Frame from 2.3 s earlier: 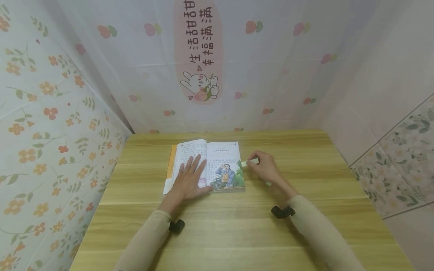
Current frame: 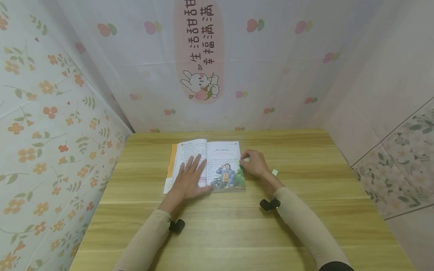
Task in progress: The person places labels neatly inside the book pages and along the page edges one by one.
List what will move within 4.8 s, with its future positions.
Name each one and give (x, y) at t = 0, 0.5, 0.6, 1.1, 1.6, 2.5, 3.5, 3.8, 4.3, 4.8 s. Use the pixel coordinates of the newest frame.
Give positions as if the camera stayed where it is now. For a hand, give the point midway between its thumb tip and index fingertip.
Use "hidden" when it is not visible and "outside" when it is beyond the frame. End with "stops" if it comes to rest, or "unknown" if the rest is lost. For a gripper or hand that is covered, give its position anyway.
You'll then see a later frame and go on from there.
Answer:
right hand: (243, 160) (243, 161) (243, 161) (244, 161) (245, 162) (240, 170) (237, 171) stops

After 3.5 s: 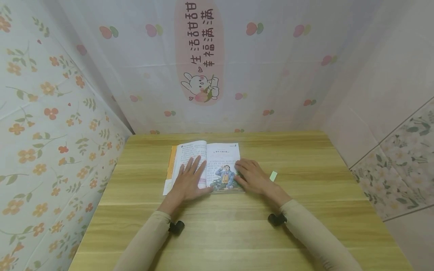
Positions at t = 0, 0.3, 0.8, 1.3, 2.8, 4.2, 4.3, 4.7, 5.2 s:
right hand: (237, 172) (236, 172) (236, 172) (236, 173) (241, 172) (241, 186) stops

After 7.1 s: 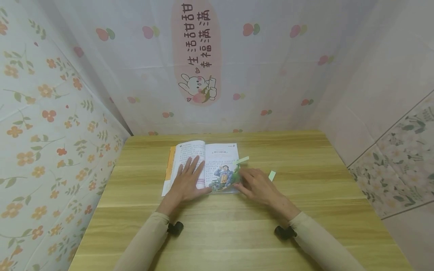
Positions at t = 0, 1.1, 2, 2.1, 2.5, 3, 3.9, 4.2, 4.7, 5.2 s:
light green sticky label: (242, 160) hidden (210, 152) (208, 153) (199, 153) (189, 155) (171, 157) (171, 160) (171, 162) (170, 167)
right hand: (239, 183) (229, 174) (217, 176) (215, 177) (209, 177) (203, 179) (201, 185) (202, 186) (205, 188) (205, 190)

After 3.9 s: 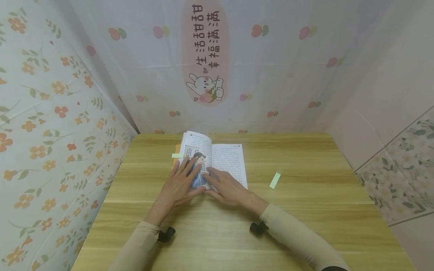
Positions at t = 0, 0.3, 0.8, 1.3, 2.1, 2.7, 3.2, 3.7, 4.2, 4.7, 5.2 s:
light green sticky label: (177, 156) (176, 159) (176, 161) (176, 165) stops
left hand: (205, 177) (207, 178) (209, 177) (212, 176) stops
right hand: (206, 184) (207, 185) (210, 188) (210, 190) (225, 190) (245, 187) (262, 183) (272, 180) (276, 181) stops

